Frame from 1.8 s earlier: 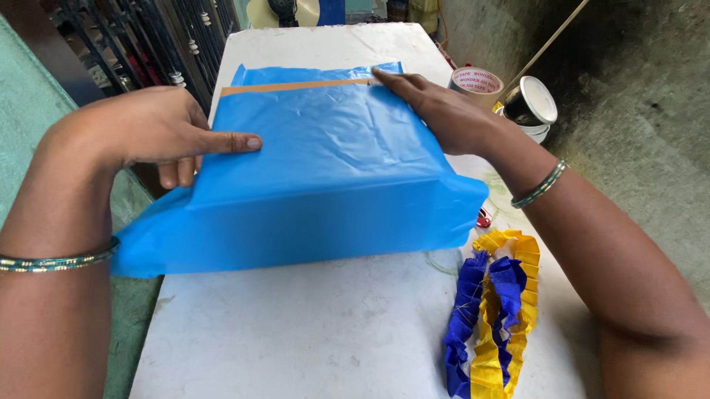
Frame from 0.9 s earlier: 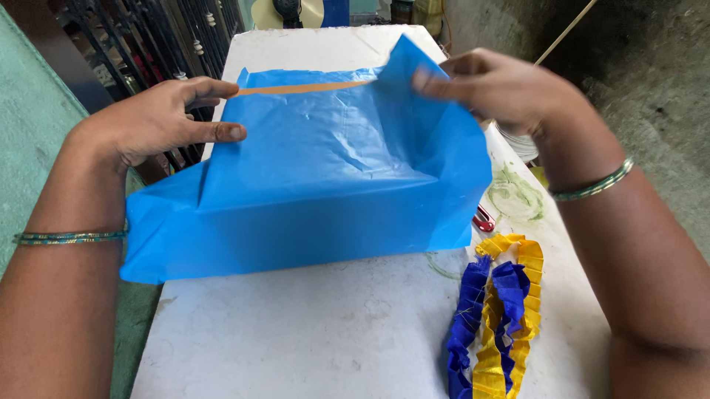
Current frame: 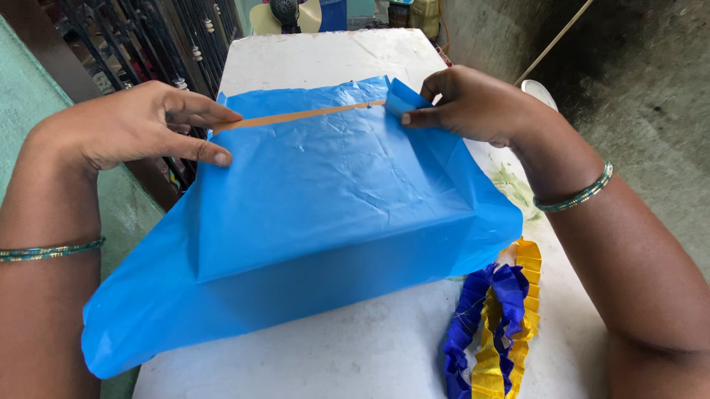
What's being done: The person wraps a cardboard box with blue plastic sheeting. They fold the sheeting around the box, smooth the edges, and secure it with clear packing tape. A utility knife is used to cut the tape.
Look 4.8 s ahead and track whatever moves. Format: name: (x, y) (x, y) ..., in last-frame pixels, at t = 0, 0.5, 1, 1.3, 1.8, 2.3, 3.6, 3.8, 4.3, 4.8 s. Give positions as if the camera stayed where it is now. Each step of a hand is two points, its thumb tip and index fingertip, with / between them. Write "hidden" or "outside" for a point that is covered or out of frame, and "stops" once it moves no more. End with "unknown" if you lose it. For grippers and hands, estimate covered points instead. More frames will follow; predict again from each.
blue plastic sheet: (316, 211) (316, 211) (314, 210) (314, 209) (310, 211) (312, 209) (328, 195) (331, 192) (331, 187) (331, 214)
brown packing tape roll: (472, 128) (472, 128) (472, 128) (472, 128) (472, 128) (472, 128) (472, 128) (472, 128) (459, 108) (398, 39)
left hand: (232, 166)/(224, 114) (235, 141)/(217, 113) (236, 136)/(221, 116) (230, 143)/(213, 115) (205, 146)/(187, 149) (211, 140)/(200, 149) (350, 215)/(329, 142) (345, 211)/(329, 136) (329, 209)/(336, 138) (324, 204)/(312, 102)
right hand: (405, 128)/(423, 111) (415, 126)/(416, 113) (421, 118)/(436, 118) (419, 117)/(424, 97) (419, 115)/(417, 91) (418, 105)/(420, 82) (351, 170)/(335, 114) (367, 148)/(359, 102) (459, 122)/(466, 96) (438, 58)/(432, 33)

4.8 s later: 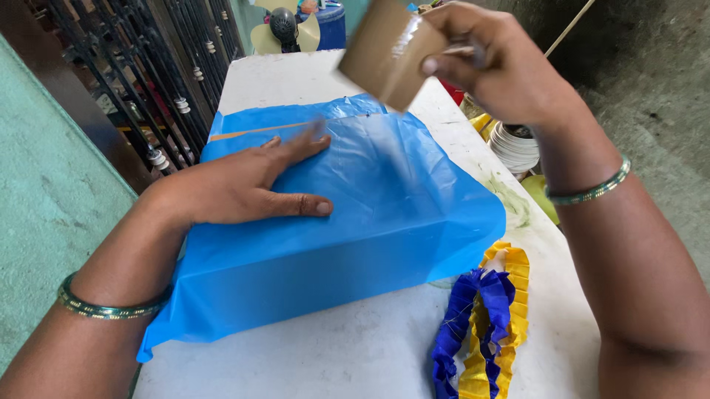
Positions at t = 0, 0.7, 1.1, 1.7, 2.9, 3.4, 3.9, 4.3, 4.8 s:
brown packing tape roll: (392, 53) (335, 103) (320, 106) (311, 109) stops
left hand: (323, 212)/(311, 114) (321, 189)/(266, 69) (319, 171)/(314, 109) (307, 155)/(309, 139) (312, 168)/(322, 152) (314, 169)/(320, 153) (313, 170)/(319, 155) (316, 172)/(317, 159) (323, 165)/(328, 148)
right hand: (431, 69)/(425, 46) (357, 103)/(361, 110) (343, 153)/(327, 132) (335, 146)/(358, 90) (343, 127)/(340, 110) (347, 129)/(348, 109) (345, 133)/(343, 114) (352, 129)/(353, 114) (353, 121)/(358, 104)

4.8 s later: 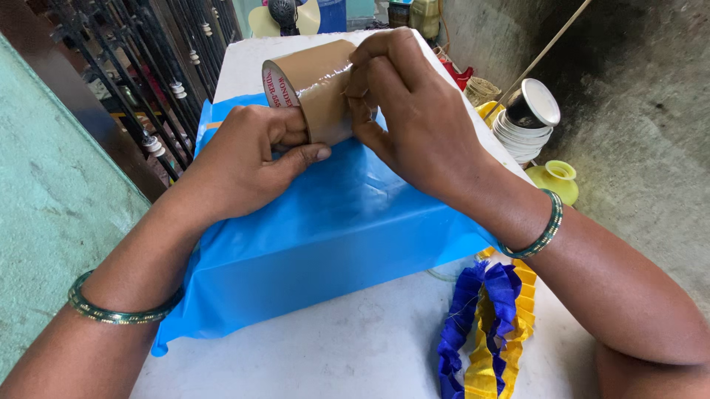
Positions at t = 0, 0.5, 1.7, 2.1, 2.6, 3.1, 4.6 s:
brown packing tape roll: (312, 93) (310, 92) (313, 90) (310, 92) (306, 85) (299, 79) (302, 87)
small piece of brown tape: hidden hidden hidden hidden hidden (324, 129) (333, 101)
left hand: (323, 155)/(329, 138) (318, 158)/(320, 149) (317, 157)/(316, 150) (318, 160)/(313, 152) (312, 136)/(314, 121) (296, 109)/(302, 96) (326, 138)/(325, 77)
right hand: (355, 109)/(360, 90) (353, 118)/(359, 107) (352, 116)/(351, 90) (352, 112)/(351, 100) (352, 120)/(350, 106) (361, 156)/(354, 134) (353, 115)/(360, 96)

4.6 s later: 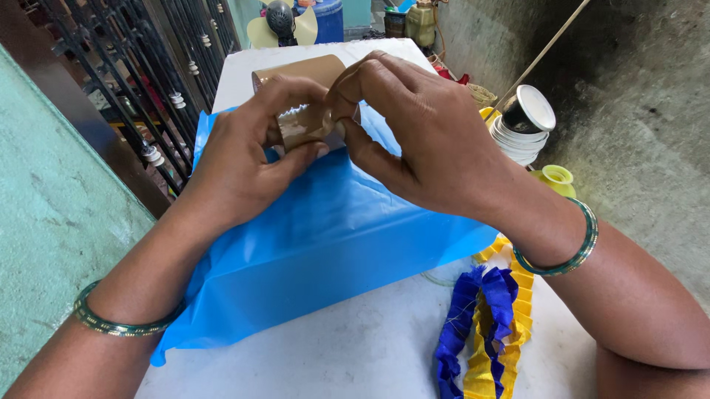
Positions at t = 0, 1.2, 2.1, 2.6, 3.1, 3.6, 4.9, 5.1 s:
brown packing tape roll: (301, 102) (310, 110) (292, 113) (276, 138) (247, 156) (247, 156) (269, 154) (271, 152)
red thread snips: hidden hidden (442, 190) (432, 139) (350, 108) (336, 145) (342, 167) (344, 167)
small piece of brown tape: (331, 114) (316, 97) (297, 99) (283, 115) (242, 142) (239, 148) (275, 172) (278, 170)
left hand: (324, 150)/(323, 91) (315, 136)/(321, 96) (293, 158)/(303, 103) (273, 175)/(288, 113) (255, 197)/(240, 140) (253, 208)/(236, 150) (276, 211)/(275, 165) (277, 209)/(274, 166)
right hand: (351, 128)/(357, 110) (382, 152)/(388, 121) (458, 216)/(455, 200) (435, 161)/(440, 142) (372, 132)/(355, 104) (350, 163)/(325, 123) (356, 181)/(342, 139) (360, 183)/(349, 147)

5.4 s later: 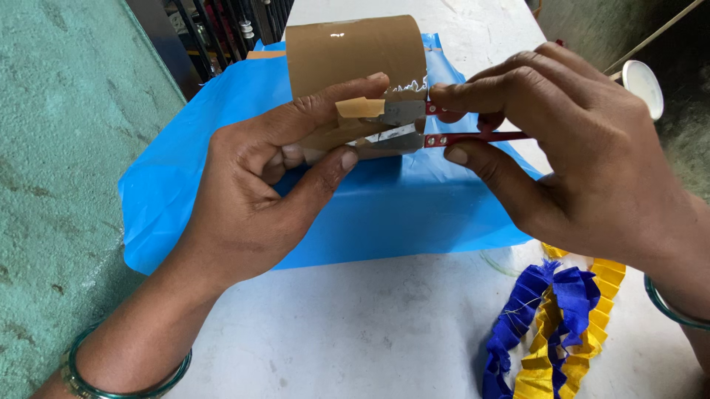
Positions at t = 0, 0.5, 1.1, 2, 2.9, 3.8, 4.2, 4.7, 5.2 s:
brown packing tape roll: (357, 84) (352, 86) (352, 84) (353, 83) (359, 82) (377, 86) (377, 86) (418, 87) (550, 24)
red thread snips: (435, 124) (427, 130) (419, 131) (420, 128) (425, 124) (524, 89) (529, 156) stops
small piece of brown tape: (358, 109) (355, 108) (359, 106) (358, 113) (358, 106) (352, 90) (348, 93) (352, 107) (314, 56)
left hand: (344, 155)/(359, 92) (339, 158)/(354, 91) (341, 159)/(361, 97) (348, 159)/(369, 88) (349, 157)/(367, 85) (347, 161)/(352, 92) (344, 164)/(346, 97) (353, 169)/(370, 92) (339, 155)/(336, 56)
right hand: (452, 151)/(448, 103) (444, 155)/(444, 109) (435, 157)/(429, 113) (433, 153)/(430, 112) (439, 143)/(436, 114) (518, 104)/(529, 89) (492, 107)/(507, 59) (389, 173)/outside (518, 58)/outside

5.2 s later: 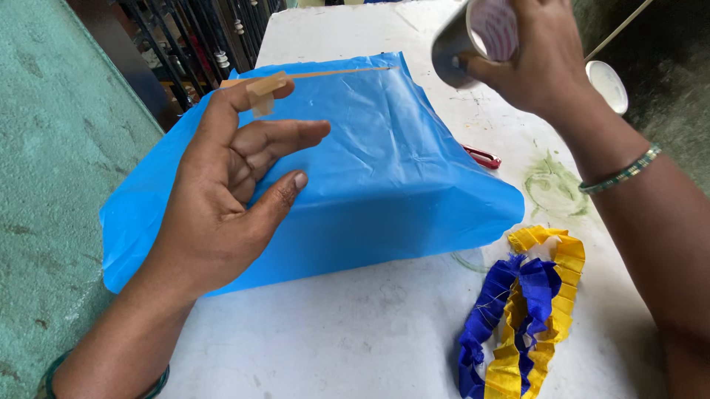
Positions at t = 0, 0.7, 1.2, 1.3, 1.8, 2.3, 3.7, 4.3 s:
brown packing tape roll: (475, 42) (502, 95) stops
small piece of brown tape: (265, 89) (299, 76) (319, 95) (320, 97) (319, 96) (316, 112) (310, 109) (314, 117)
left hand: (301, 175)/(285, 87) (312, 163)/(316, 82) (298, 144)/(337, 101) (297, 143)/(337, 100) (315, 112)/(331, 115) (309, 116)/(324, 124) (306, 113)/(317, 131) (307, 117)/(318, 133)
right hand: (467, 71)/outside (446, 72)/(453, 33) (336, 99)/(335, 49) (337, 99)/(335, 54) (331, 92)/(325, 86) (350, 69)/(337, 61) (329, 98)/(326, 83) (327, 109)/(324, 92)

